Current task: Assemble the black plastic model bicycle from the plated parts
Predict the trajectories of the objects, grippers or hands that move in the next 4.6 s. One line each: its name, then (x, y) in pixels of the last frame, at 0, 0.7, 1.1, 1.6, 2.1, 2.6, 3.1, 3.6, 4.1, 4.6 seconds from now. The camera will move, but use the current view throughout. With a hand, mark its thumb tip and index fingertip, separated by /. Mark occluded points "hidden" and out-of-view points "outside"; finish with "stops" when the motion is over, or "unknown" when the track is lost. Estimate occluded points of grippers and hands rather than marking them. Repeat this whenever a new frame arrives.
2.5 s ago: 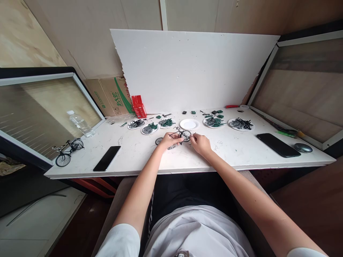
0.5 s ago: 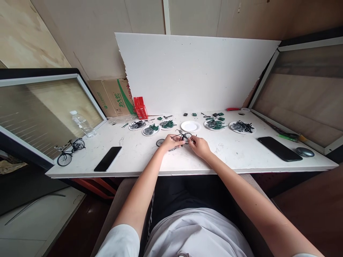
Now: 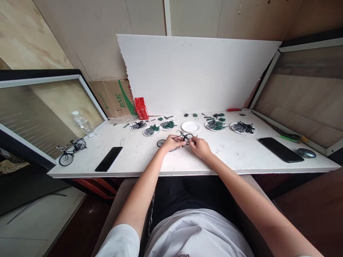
small thin screwdriver: (196, 137) (189, 125) (188, 127) (190, 131) (189, 131) (189, 131) hidden hidden hidden hidden
left hand: (188, 144)/(185, 143) (180, 134)/(184, 129) (178, 130)/(178, 130) (181, 134)/(179, 132) (181, 135)/(180, 132) stops
right hand: (190, 142)/(191, 145) (188, 126)/(187, 133) (182, 129)/(184, 132) (180, 134)/(183, 134) (180, 135)/(185, 136) stops

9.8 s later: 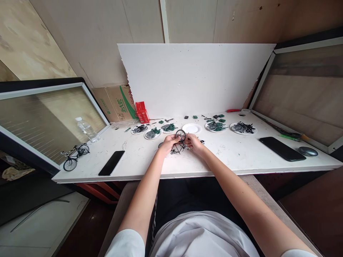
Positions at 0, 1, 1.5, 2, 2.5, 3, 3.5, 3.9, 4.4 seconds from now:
partly assembled black model bicycle: (179, 142) (170, 136) (170, 136) (165, 135) (165, 133) stops
small thin screwdriver: hidden (185, 143) (186, 143) (183, 145) (179, 147) (176, 149) (178, 148) stops
left hand: (182, 138)/(182, 137) (169, 129)/(168, 131) (170, 129)/(168, 131) (164, 129)/(162, 132) stops
right hand: (185, 138)/(189, 139) (181, 145)/(182, 146) (186, 145)/(183, 144) (178, 147)/(175, 145) (178, 148)/(174, 144) (177, 148)/(175, 148) (176, 149)/(177, 148) stops

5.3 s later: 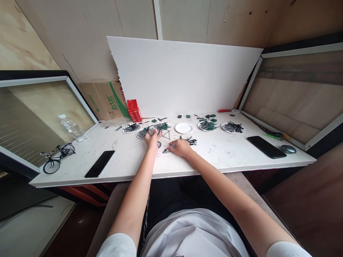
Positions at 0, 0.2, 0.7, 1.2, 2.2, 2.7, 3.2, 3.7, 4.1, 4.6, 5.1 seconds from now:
partly assembled black model bicycle: (159, 131) (159, 132) (159, 132) (160, 132) (161, 132) (163, 131) (166, 131) (169, 132) stops
small thin screwdriver: (173, 146) (172, 146) (170, 145) (170, 145) (172, 141) (174, 139) (176, 139) (178, 134) stops
left hand: (157, 128)/(154, 131) (157, 128)/(154, 131) (157, 128)/(154, 131) (157, 129)/(154, 131) (160, 129)/(157, 131) (162, 129)/(160, 130) (165, 131)/(164, 130) (169, 133)/(168, 131) stops
right hand: (168, 148)/(170, 145) (168, 148)/(170, 146) (165, 148)/(171, 147) (166, 147)/(171, 147) (171, 141)/(173, 145) (169, 140)/(172, 144) (170, 138)/(172, 141) (172, 135)/(173, 138) (174, 135)/(174, 138) (174, 134)/(175, 138) (176, 133)/(176, 136)

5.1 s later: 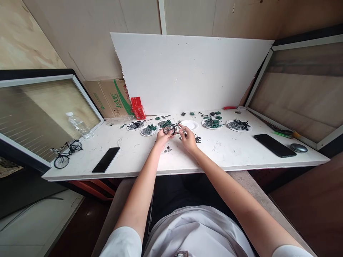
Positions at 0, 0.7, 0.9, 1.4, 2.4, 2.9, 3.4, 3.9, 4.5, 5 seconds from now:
left hand: (174, 130)/(171, 128) (174, 130)/(172, 127) (174, 130)/(172, 127) (174, 130)/(172, 129) (174, 129)/(171, 129) (174, 130)/(172, 129) (175, 130)/(172, 129) (179, 134)/(175, 131) (179, 134)/(177, 133) (178, 133)/(176, 134)

